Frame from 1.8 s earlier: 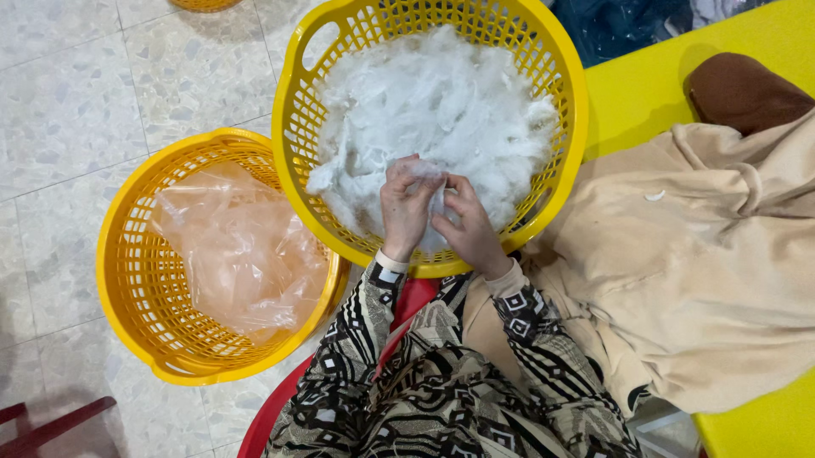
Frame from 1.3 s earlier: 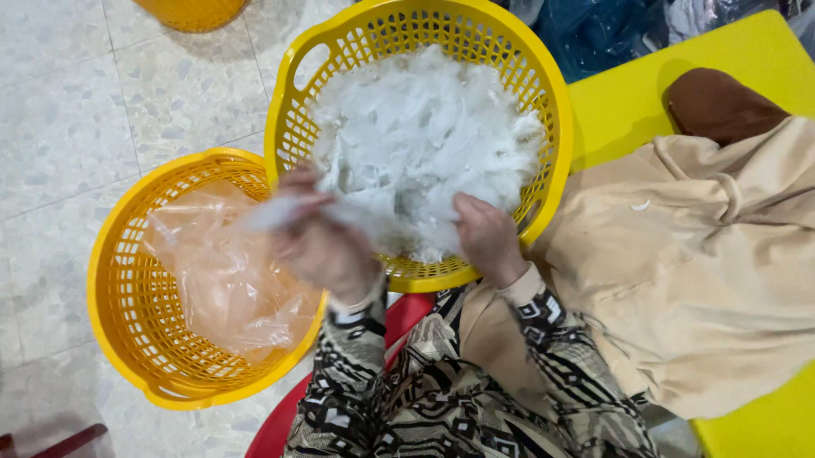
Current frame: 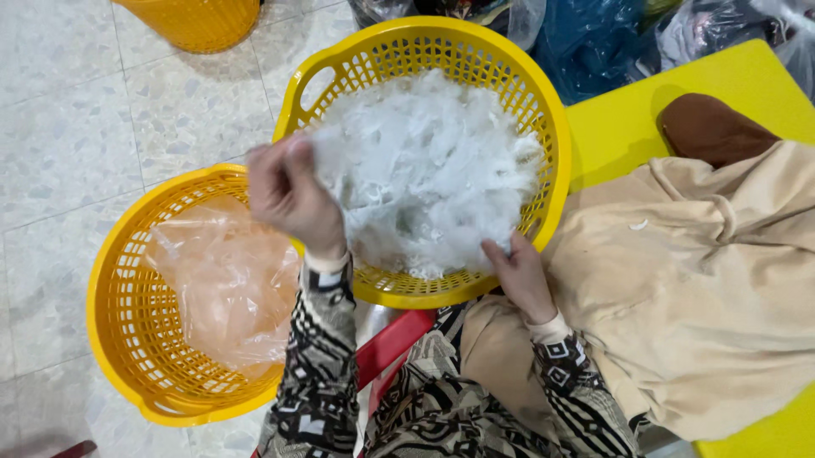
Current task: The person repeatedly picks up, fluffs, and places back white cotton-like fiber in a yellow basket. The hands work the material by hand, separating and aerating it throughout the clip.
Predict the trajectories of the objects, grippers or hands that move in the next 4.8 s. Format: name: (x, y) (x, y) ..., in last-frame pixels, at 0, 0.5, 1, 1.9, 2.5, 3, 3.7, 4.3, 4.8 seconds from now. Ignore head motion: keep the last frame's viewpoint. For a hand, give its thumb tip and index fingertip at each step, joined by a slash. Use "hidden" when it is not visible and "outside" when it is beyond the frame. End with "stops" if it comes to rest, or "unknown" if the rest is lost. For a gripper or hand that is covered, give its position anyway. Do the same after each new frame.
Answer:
white cotton-like fiber: (423, 176) (432, 166) (430, 170) (432, 174) (431, 174) (427, 174) (435, 163) (440, 171) (434, 167)
left hand: (316, 143)/(315, 147) (445, 221)/(435, 201) (421, 198)/(424, 200) (442, 222)/(448, 221) (442, 196)/(444, 199) (403, 208)/(402, 201) (417, 193)/(419, 197) (410, 136)/(400, 94) (450, 241)/(460, 227)
right hand: (483, 241)/(488, 231) (463, 241)/(491, 199) (452, 253)/(461, 254) (470, 232)/(472, 217) (495, 234)/(493, 233) (500, 190)/(517, 149) (474, 242)/(462, 227) (503, 228)/(512, 215) (617, 184)/(596, 180)

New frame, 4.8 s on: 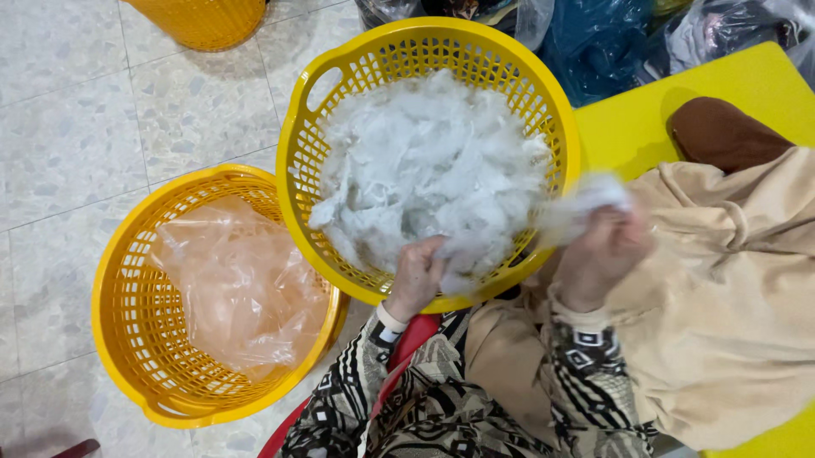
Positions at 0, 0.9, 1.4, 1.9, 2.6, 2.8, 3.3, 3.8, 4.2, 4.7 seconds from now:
white cotton-like fiber: (430, 178) (427, 177) (420, 194) (421, 193) (407, 208) (414, 200) (424, 196) (413, 202) stops
left hand: (446, 253)/(457, 238) (362, 132)/(356, 120) (428, 190)/(406, 151) (389, 207)/(393, 194) (398, 245)/(395, 238) (379, 219)/(381, 223) (344, 185)/(348, 189) (398, 269)/(394, 270) (350, 216)/(329, 203) (397, 262)/(388, 262)
right hand: (617, 200)/(596, 194) (520, 178)/(523, 173) (449, 194)/(464, 142) (466, 185)/(485, 107) (397, 288)/(414, 219) (419, 257)/(405, 246) (402, 269)/(407, 228) (486, 153)/(483, 162) (490, 207)/(502, 172) (411, 260)/(417, 241)

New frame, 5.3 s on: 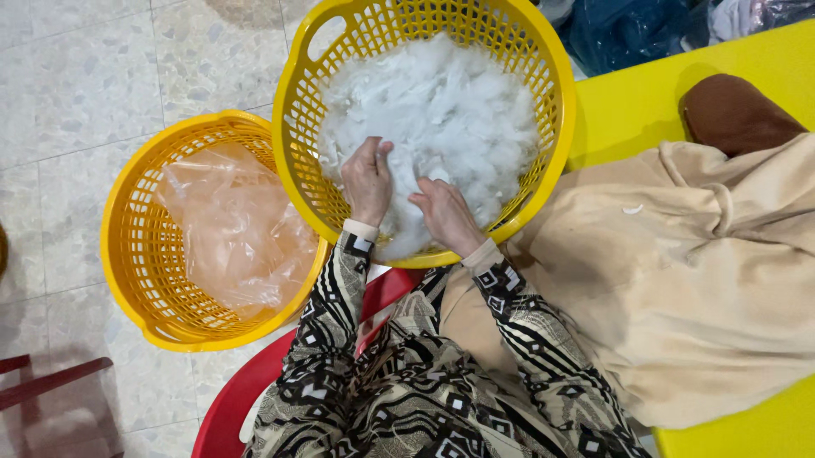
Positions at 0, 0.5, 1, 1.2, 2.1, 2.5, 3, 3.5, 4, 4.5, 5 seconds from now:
white cotton-like fiber: (428, 142) (418, 137) (427, 128) (427, 132) (422, 138) (425, 139) (422, 139) (422, 138) (432, 121) (436, 137) (430, 127)
left hand: (384, 142)/(383, 143) (285, 88)/(286, 94) (403, 147)/(404, 149) (395, 127)/(396, 133) (450, 163)/(447, 150) (352, 111)/(354, 108) (437, 170)/(421, 187) (327, 128)/(324, 134) (433, 179)/(415, 182) (424, 187)/(422, 188) (433, 128)/(426, 138)
right hand: (412, 198)/(423, 197) (432, 206)/(428, 205) (416, 165)/(416, 157) (430, 189)/(444, 197) (464, 197)/(463, 214) (483, 208)/(478, 221) (448, 197)/(450, 181) (511, 138)/(515, 141) (495, 164)/(505, 133) (429, 194)/(443, 196) (448, 175)/(453, 176)

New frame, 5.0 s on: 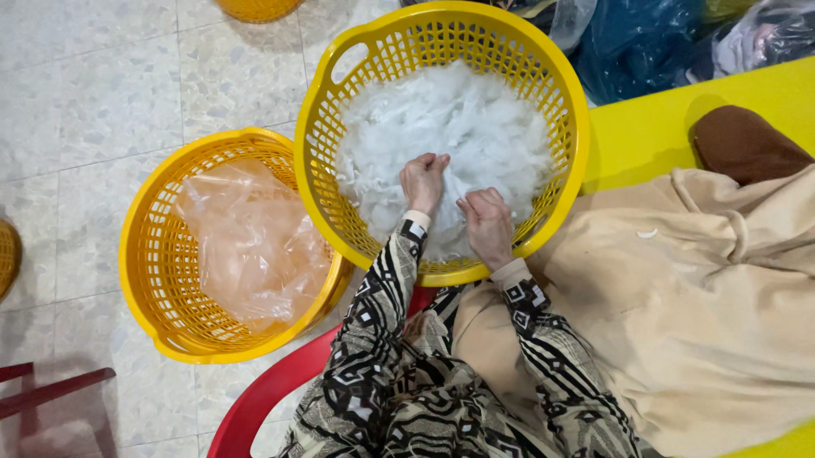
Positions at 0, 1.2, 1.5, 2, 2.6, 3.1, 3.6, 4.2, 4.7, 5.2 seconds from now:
left hand: (446, 156)/(438, 165) (442, 206)/(443, 203) (452, 227)/(442, 233) (346, 250)/(344, 255) (416, 247)/(407, 234) (431, 185)/(449, 184) (432, 207)/(432, 194) (443, 194)/(445, 188) (416, 183)/(418, 181) (370, 181)/(354, 153)
right hand: (460, 202)/(465, 203) (457, 158)/(470, 175) (484, 133)/(494, 145) (566, 114)/(572, 119) (568, 107)/(556, 118) (488, 208)/(478, 194) (471, 190)/(470, 197) (485, 190)/(490, 188) (504, 190)/(504, 193) (526, 173)/(533, 158)

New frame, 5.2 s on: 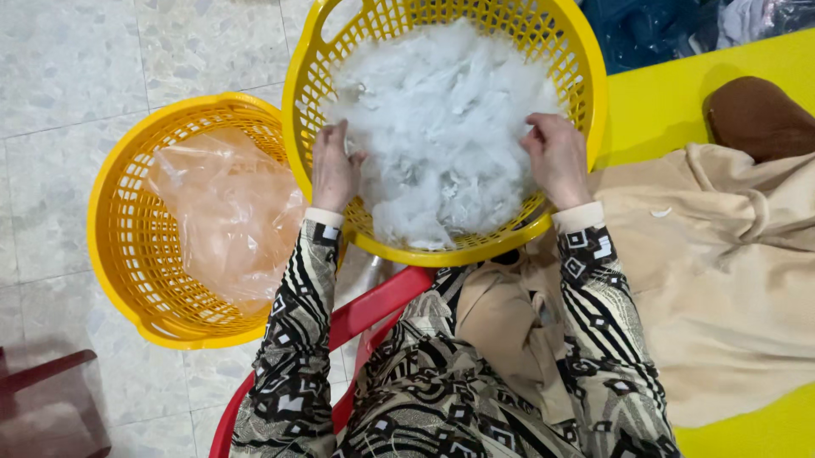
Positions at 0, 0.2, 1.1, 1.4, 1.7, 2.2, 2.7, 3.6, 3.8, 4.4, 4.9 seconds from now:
left hand: (360, 153)/(343, 122) (394, 216)/(382, 190) (364, 121)/(370, 123) (272, 82)/(277, 85) (375, 129)/(344, 100) (466, 208)/(465, 214) (370, 204)/(396, 211) (387, 163)/(347, 122) (437, 188)/(434, 179) (425, 139)/(423, 145) (408, 144)/(398, 124)
right hand: (525, 144)/(533, 128) (489, 171)/(497, 150) (435, 195)/(433, 190) (491, 203)/(490, 195) (531, 166)/(529, 151) (519, 154)/(507, 161) (535, 101)/(549, 70) (471, 186)/(475, 168) (458, 191)/(462, 177) (457, 204)/(458, 203) (493, 213)/(492, 202)

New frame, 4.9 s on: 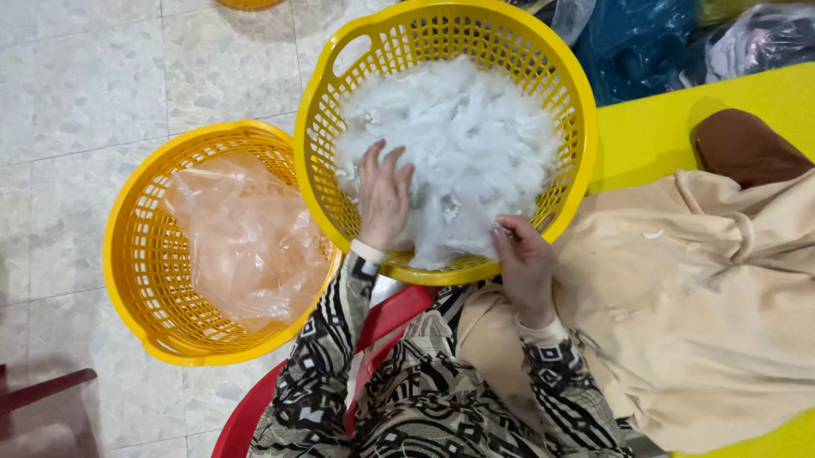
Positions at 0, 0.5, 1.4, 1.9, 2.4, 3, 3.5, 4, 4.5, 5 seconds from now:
white cotton-like fiber: (446, 158) (443, 158) (440, 157) (447, 160) (441, 152) (448, 148) (454, 148) stops
left hand: (410, 166)/(400, 148) (483, 247)/(475, 245) (428, 211)/(431, 205) (360, 158)/(332, 114) (405, 235)/(425, 200) (416, 205)/(419, 197) (452, 202)/(462, 201) (447, 213)/(454, 181) (466, 173)/(461, 171) (472, 153)/(466, 156)
right hand: (494, 233)/(493, 222) (495, 207)/(494, 210) (459, 217)/(461, 204) (579, 166)/(587, 157) (494, 229)/(496, 206) (438, 210)/(461, 162) (505, 172)/(506, 165) (541, 149)/(549, 148) (480, 179)/(480, 178) (494, 178)/(492, 182)

